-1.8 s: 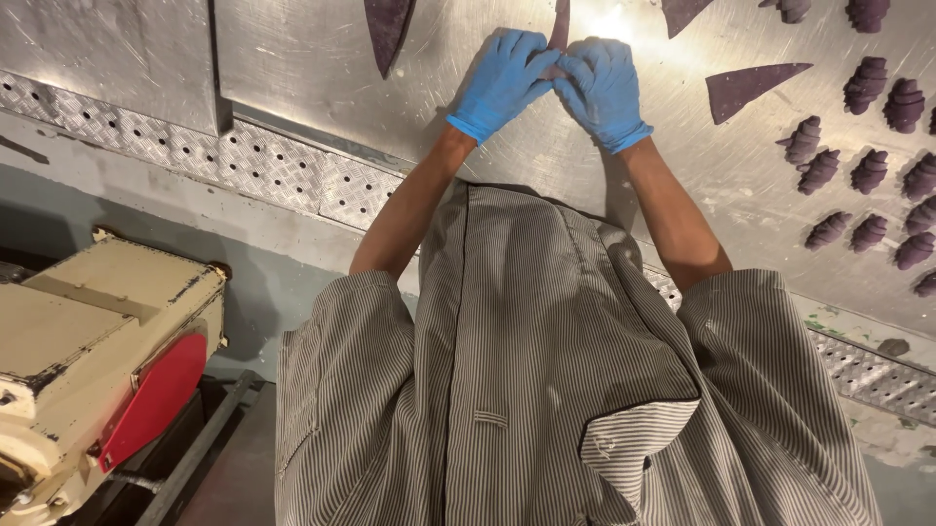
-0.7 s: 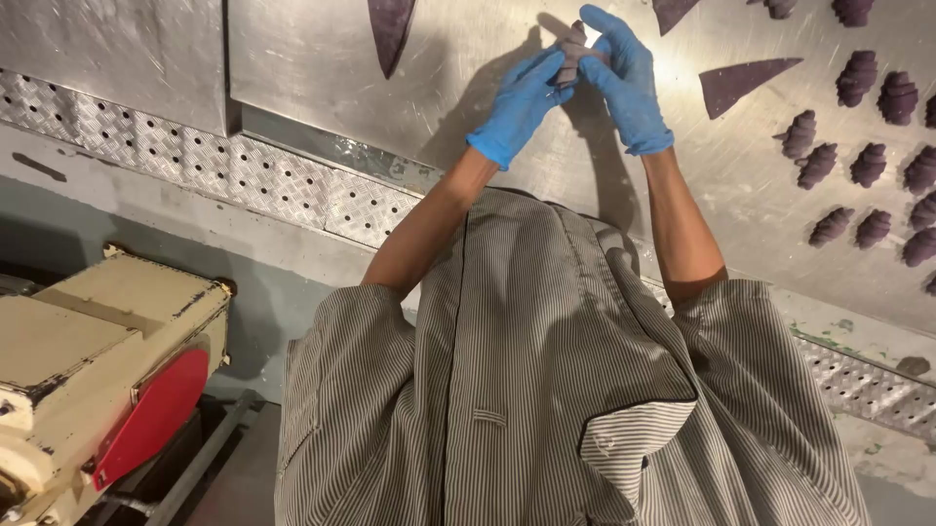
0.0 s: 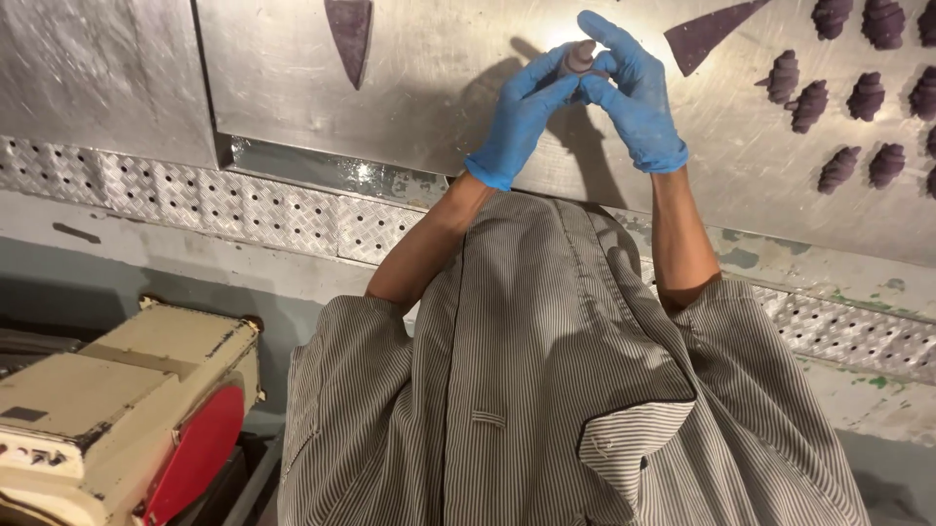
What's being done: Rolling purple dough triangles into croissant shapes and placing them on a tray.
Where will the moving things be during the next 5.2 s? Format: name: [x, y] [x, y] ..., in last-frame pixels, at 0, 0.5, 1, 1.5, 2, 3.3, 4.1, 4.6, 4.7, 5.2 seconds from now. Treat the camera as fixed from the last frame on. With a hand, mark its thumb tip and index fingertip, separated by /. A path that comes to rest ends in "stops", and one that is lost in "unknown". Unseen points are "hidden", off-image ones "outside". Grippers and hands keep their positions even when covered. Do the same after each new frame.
purple dough piece: [581, 60] [575, 75] [633, 109] [677, 123] [656, 129] stops
purple dough piece: [705, 32] [705, 32] [705, 32] outside [544, 100] [505, 80] [494, 81] [496, 86] [498, 90] [492, 81]
left hand: [564, 78]/[571, 47] [564, 83]/[576, 56] [587, 90]/[586, 104] [561, 20]/[551, 4] [530, 121]/[520, 83] [550, 184]/[535, 129] [495, 137]/[497, 128] [492, 151]/[496, 135] [492, 151]/[499, 138] [508, 132]/[496, 119]
right hand: [583, 84]/[592, 23] [590, 92]/[592, 41] [614, 132]/[621, 132] [630, 146]/[673, 144] [575, 74]/[532, 80] unknown

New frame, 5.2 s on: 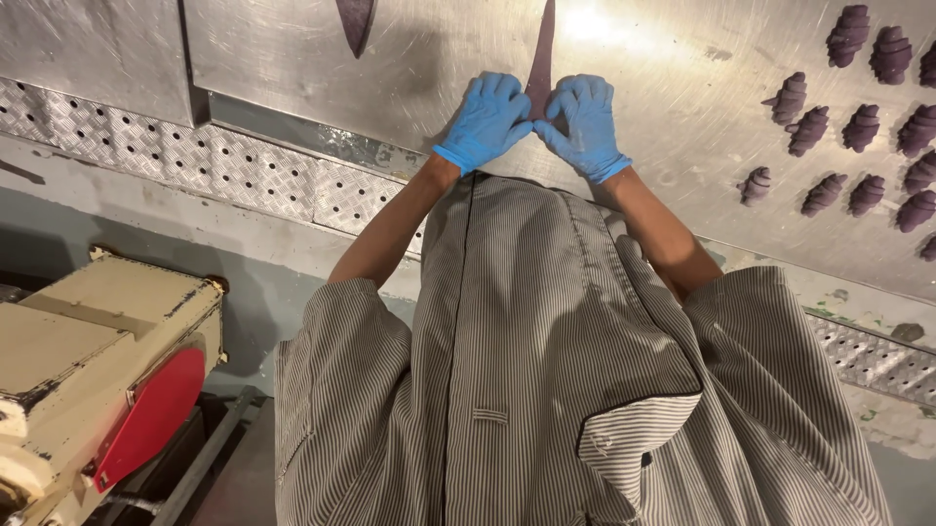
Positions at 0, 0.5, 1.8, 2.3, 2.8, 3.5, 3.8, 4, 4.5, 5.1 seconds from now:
purple dough piece: [540, 83] [539, 84] [538, 78] [542, 73] [533, 49] [560, 86] [610, 125] [626, 125] [655, 130] [655, 130]
purple dough piece: outside outside outside outside outside outside outside outside [517, 79] [469, 48]
left hand: [530, 127]/[519, 111] [519, 125]/[523, 116] [534, 104]/[533, 68] [542, 88]/[549, 46] [525, 52]/[527, 37] [547, 83]/[578, 77] outside outside [507, 90]/[504, 90] [516, 160]/[503, 98]
right hand: [531, 131]/[550, 113] [537, 128]/[541, 111] [536, 108]/[546, 74] [538, 92]/[552, 56] [545, 59]/outside [561, 102]/[562, 82] [582, 131]/[596, 132] [590, 127]/[626, 133] [542, 36]/[508, 43] [490, 43]/[479, 45]

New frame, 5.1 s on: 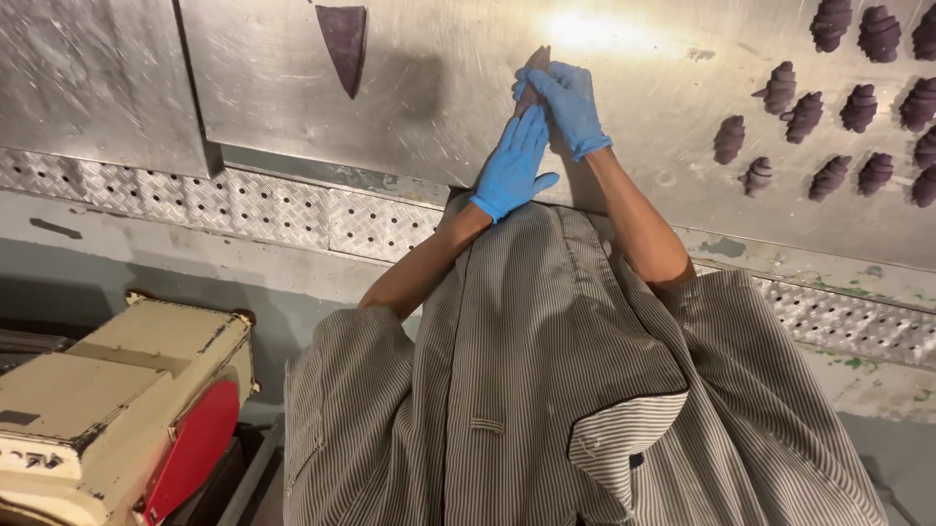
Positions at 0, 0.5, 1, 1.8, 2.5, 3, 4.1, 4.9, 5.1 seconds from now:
purple dough piece: [531, 85] [508, 67] [514, 87] [519, 86] [518, 77] [520, 78] [506, 58] [543, 54] [560, 46]
left hand: [557, 177]/[541, 120] [557, 183]/[542, 120] [505, 139]/[505, 120] [514, 138]/[511, 121] [527, 115]/[515, 96] [511, 120]/[513, 106] [526, 100]/[528, 65] [546, 62]/[548, 32] [560, 67]/[564, 33]
right hand: [530, 72]/[518, 74] [514, 22]/[519, 3] [544, 143]/[541, 118] [544, 138]/[543, 124] [527, 119]/[542, 100] [532, 121]/[529, 102] [524, 102]/[524, 75] [562, 71]/outside [581, 65]/outside

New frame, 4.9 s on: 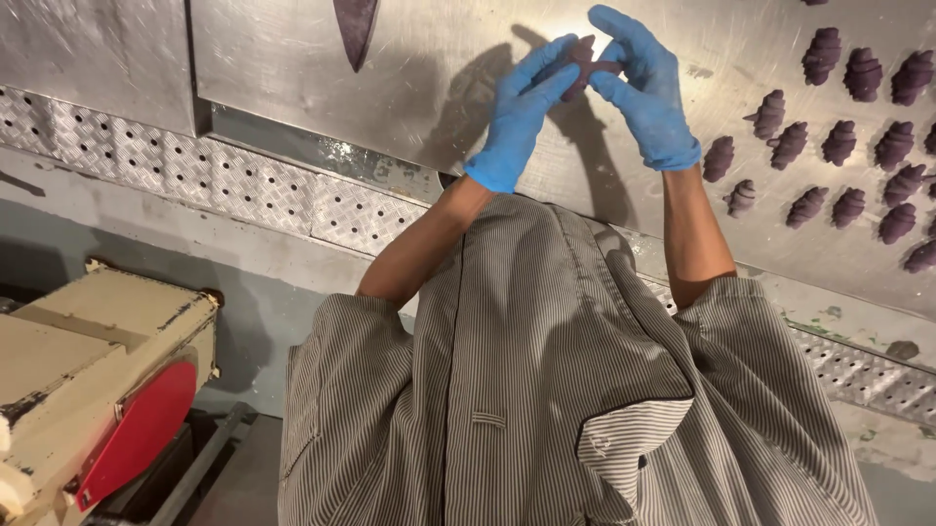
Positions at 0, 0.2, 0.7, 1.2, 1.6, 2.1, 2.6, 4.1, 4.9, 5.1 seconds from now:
purple dough piece: [581, 67] [602, 62] [626, 70] [634, 81] [628, 96] [741, 93] [765, 90] stops
purple dough piece: [355, 25] [355, 25] [355, 25] [355, 25] [355, 25] [370, 14] [540, 102] [631, 114] [639, 126] [639, 124]
left hand: [570, 75]/[575, 46] [584, 81]/[592, 49] [600, 86]/[609, 49] [600, 84]/[611, 47] [593, 86]/[611, 77] [352, 16]/outside [519, 95]/[515, 84] [573, 132]/[574, 107] [572, 138]/[571, 128] [567, 134]/[567, 124]
right hand: [586, 85]/[594, 15] [606, 83]/[618, 11] [621, 82]/[640, 20] [636, 79]/[644, 24] [617, 102]/[603, 80] [701, 101]/[744, 108] [535, 123]/[529, 113] [584, 145]/[583, 122] [602, 131]/[591, 133] [610, 125]/[596, 126]

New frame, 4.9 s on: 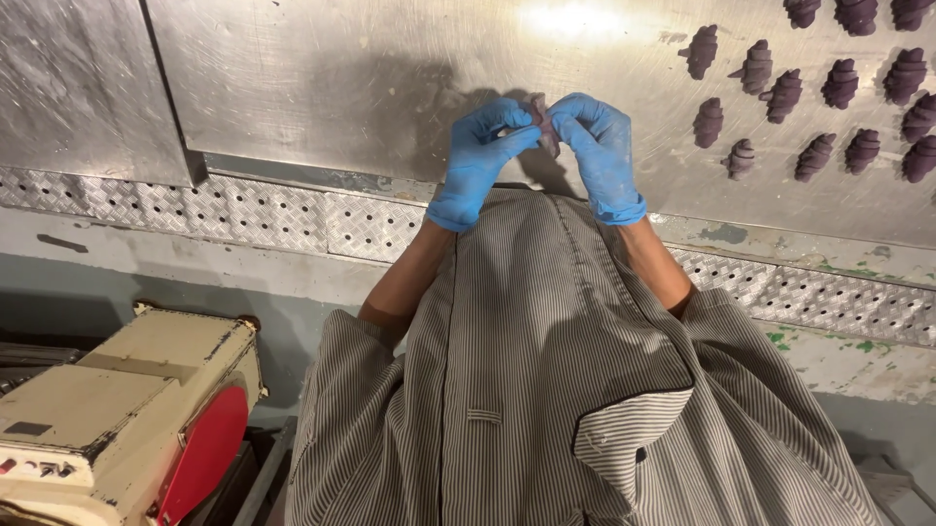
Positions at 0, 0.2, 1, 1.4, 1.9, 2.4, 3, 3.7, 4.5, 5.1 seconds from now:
purple dough piece: [543, 123] [546, 121] [550, 103] [559, 104] [564, 108] [573, 115] [565, 108] [563, 97] [538, 88] [553, 77]
left hand: [532, 131]/[529, 122] [527, 128]/[526, 119] [536, 135]/[536, 113] [547, 146]/[538, 120] [545, 138]/[545, 109] [556, 145]/[552, 129] [534, 134]/[543, 119] [548, 113]/[547, 92] [550, 106]/[529, 58] [539, 92]/[543, 74]
right hand: [559, 121]/[547, 124] [567, 112]/[553, 116] [550, 147]/[561, 132] [562, 138]/[563, 129] [576, 133]/[573, 123] [576, 134]/[578, 131] [571, 129]/[577, 112] [582, 108]/[589, 100] [556, 92]/[551, 84] [564, 83]/[565, 57]

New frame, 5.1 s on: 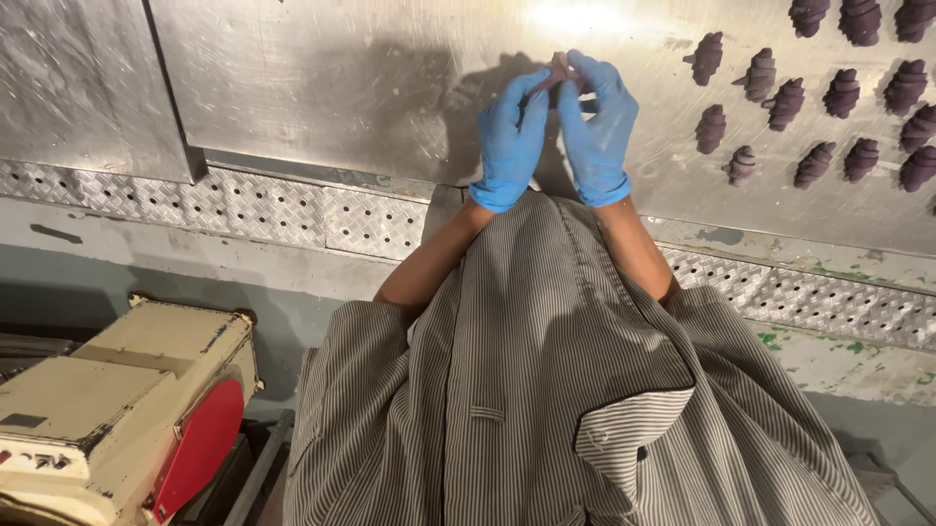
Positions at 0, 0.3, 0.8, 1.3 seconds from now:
left hand: [541, 90]/[544, 72] [551, 97]/[547, 50] [554, 86]/[558, 65] [537, 78]/[539, 60]

